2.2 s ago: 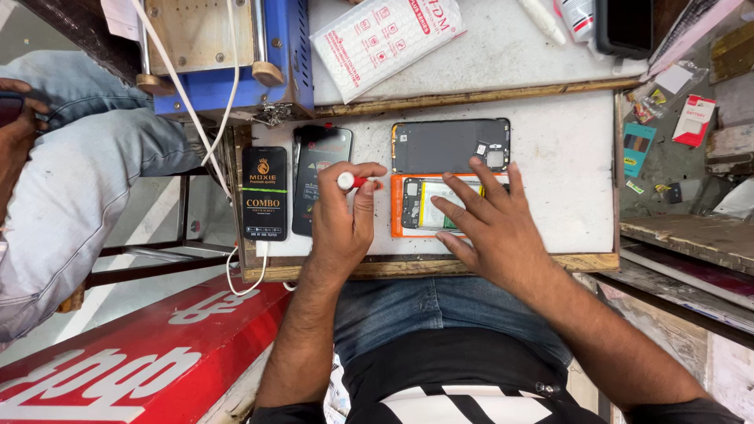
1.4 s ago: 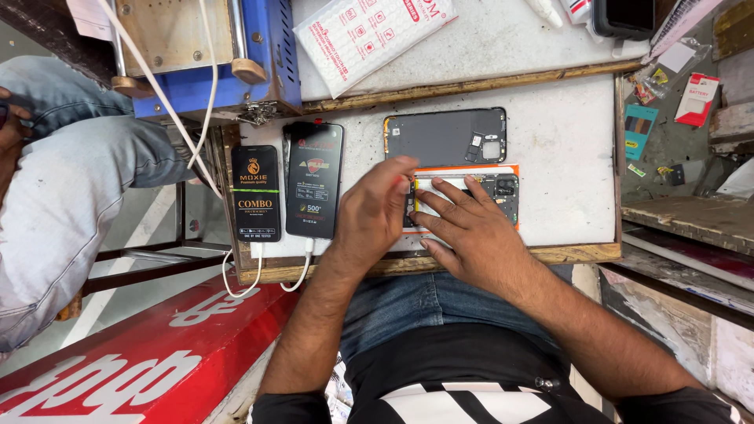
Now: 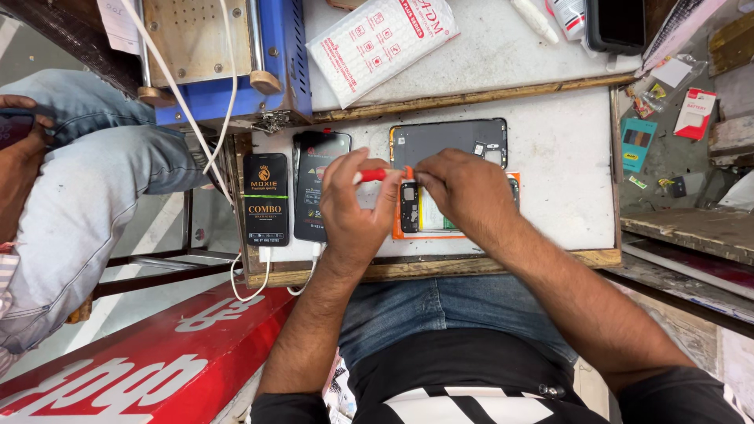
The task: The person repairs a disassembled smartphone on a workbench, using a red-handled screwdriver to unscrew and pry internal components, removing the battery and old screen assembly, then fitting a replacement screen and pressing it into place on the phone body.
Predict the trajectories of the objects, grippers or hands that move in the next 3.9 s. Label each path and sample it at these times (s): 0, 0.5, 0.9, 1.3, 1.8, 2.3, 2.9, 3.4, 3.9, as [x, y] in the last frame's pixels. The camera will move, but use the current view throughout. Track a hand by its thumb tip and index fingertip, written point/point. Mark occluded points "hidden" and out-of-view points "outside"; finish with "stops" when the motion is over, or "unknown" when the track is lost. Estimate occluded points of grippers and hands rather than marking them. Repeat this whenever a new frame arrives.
red-handled screwdriver: [375, 175] [375, 185] [383, 181] [390, 177] [392, 176] [399, 180] [383, 182] [358, 180] [373, 171]
left hand: [397, 175]/[365, 154] [391, 184]/[368, 161] [402, 190]/[401, 168] [406, 181]/[384, 157] [410, 179]/[390, 157] [408, 184]/[399, 162] [405, 178]/[379, 161] [377, 176]/[352, 156] [392, 169]/[365, 150]
right hand: [417, 178]/[419, 171] [435, 216]/[428, 200] [434, 218]/[425, 202] [432, 218]/[423, 199] [431, 219]/[424, 199] [428, 216]/[424, 200] [420, 192]/[419, 180] [434, 194]/[432, 183] [416, 183]/[415, 171]

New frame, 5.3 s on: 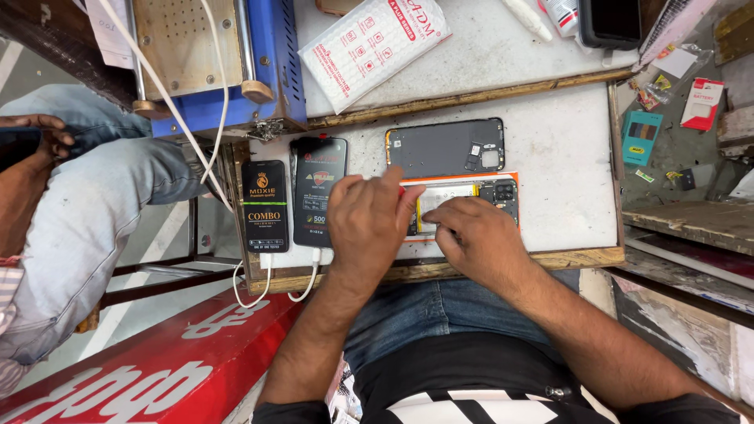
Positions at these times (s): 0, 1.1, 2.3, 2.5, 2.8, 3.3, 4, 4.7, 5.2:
red-handled screwdriver: [401, 186] [400, 182] [376, 173] [365, 200] [372, 203] [397, 198] [384, 197] [387, 202] [391, 194]
left hand: [416, 189]/[398, 166] [415, 191]/[402, 160] [399, 172]/[368, 152] [385, 197]/[360, 174] [390, 199]/[366, 180] [410, 205]/[395, 183] [403, 200]/[379, 175] [404, 199]/[391, 175] [407, 197]/[388, 170]
right hand: [443, 227]/[429, 218] [436, 202]/[428, 192] [422, 172]/[423, 164] [433, 174]/[428, 159] [429, 214]/[421, 202] [427, 211]/[425, 203] [422, 216]/[419, 204] stops

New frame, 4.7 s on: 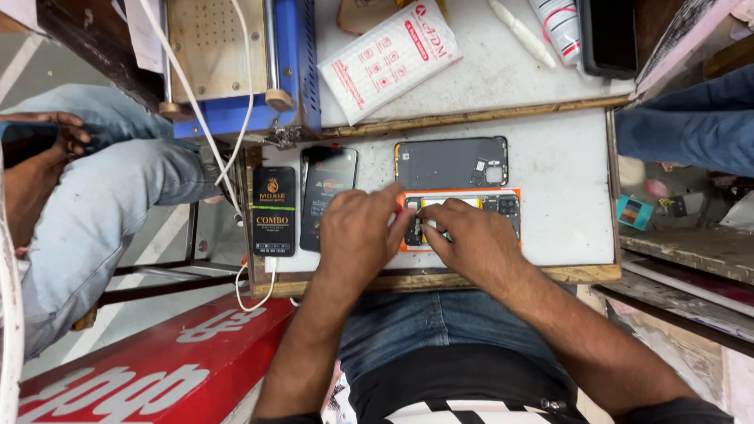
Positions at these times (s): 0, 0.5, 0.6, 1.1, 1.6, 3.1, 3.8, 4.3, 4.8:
red-handled screwdriver: [392, 212] [396, 205] [393, 205] [383, 221] hidden [416, 216] [400, 217] [388, 217] [398, 215]
left hand: [409, 210]/[398, 186] [411, 208]/[395, 181] [412, 206]/[394, 183] [403, 219]/[381, 197] [401, 234]/[404, 214] [420, 223]/[412, 198] [412, 227]/[405, 203] [405, 214]/[380, 197] [416, 217]/[398, 192]
right hand: [426, 230]/[425, 216] [424, 228]/[423, 211] [422, 228]/[424, 211] [444, 184]/[439, 163] outside [427, 245]/[428, 218] [429, 240]/[424, 212] [426, 222]/[427, 210] [451, 210]/[446, 199]

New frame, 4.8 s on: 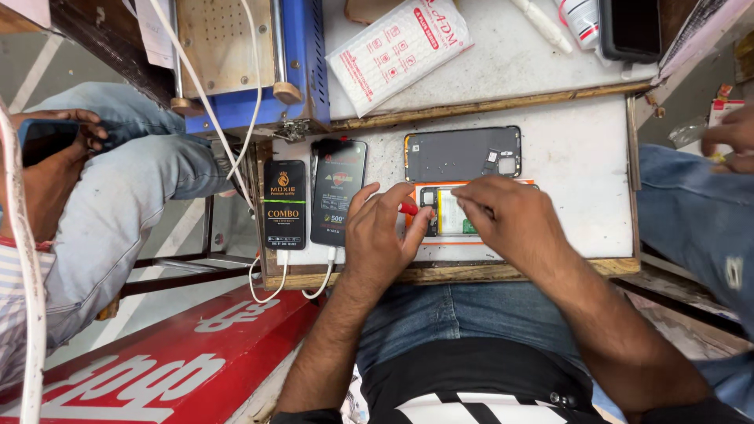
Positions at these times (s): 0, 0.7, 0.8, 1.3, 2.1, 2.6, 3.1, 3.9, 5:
red-handled screwdriver: [409, 208] [429, 211] [429, 210] [427, 209] hidden hidden hidden [394, 213] [426, 218]
left hand: [427, 210]/[409, 185] [439, 219]/[434, 201] [433, 222]/[446, 205] [434, 216]/[432, 190] [432, 220]/[442, 195] [437, 217]/[442, 189] [439, 214]/[440, 189] [418, 213]/[392, 190] [431, 224]/[423, 205]
right hand: [463, 202]/[457, 192] [457, 223]/[452, 209] [457, 228]/[452, 213] [454, 237]/[447, 218] [453, 234]/[452, 215] [451, 233]/[451, 209] [449, 224]/[454, 209] [443, 224]/[444, 213] [446, 221]/[444, 206]

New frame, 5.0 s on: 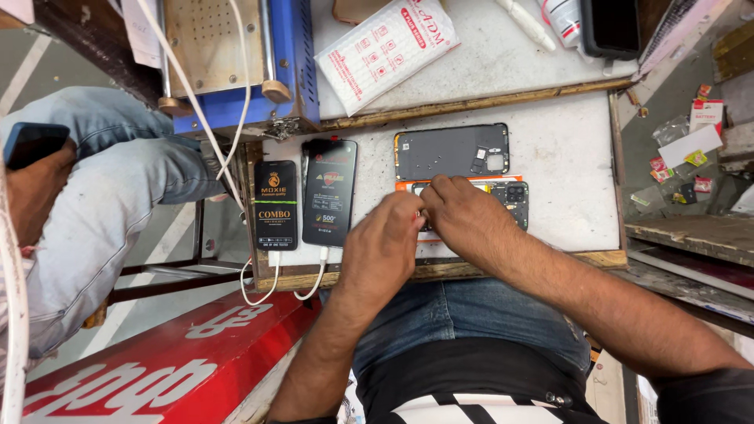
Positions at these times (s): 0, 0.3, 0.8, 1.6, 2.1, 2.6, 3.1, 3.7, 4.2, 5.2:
red-handled screwdriver: [417, 216] [414, 214] [409, 211] [396, 209] [403, 209] [396, 213] [390, 216] [382, 228] [388, 231] hidden
left hand: [423, 221]/[414, 202] [419, 220]/[416, 202] [420, 218]/[414, 193] [416, 207]/[394, 187] [422, 208]/[401, 187] [420, 222]/[434, 202] [417, 212]/[387, 199] [403, 225]/[380, 211] [409, 228]/[387, 212] [412, 235]/[419, 211]
right hand: [438, 219]/[435, 204] [437, 209]/[432, 198] [440, 222]/[426, 203] [441, 189]/[439, 177] [442, 207]/[432, 192] [440, 224]/[436, 205] [429, 221]/[427, 208] [448, 216]/[439, 199] [442, 236]/[438, 215] [442, 238]/[436, 215]

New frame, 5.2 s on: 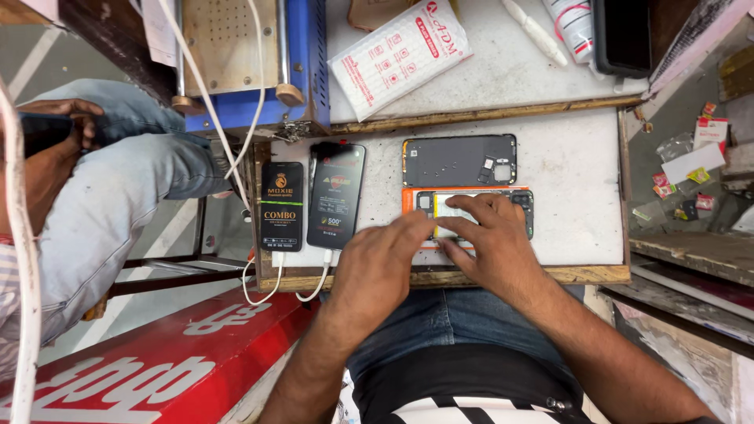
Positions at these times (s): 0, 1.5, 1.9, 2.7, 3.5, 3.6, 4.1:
red-handled screwdriver: hidden [406, 225] [390, 225] hidden hidden hidden hidden
left hand: [416, 241]/[424, 218] [418, 233]/[409, 214] [412, 226]/[391, 211] [431, 246]/[431, 228] [430, 240]/[434, 222] [424, 246]/[442, 228] [432, 245]/[437, 228]
right hand: [445, 245]/[440, 222] [438, 247]/[434, 224] [439, 217]/[439, 205] [450, 234]/[441, 217] [447, 243]/[439, 220] [448, 245]/[441, 222] [449, 248]/[442, 227]

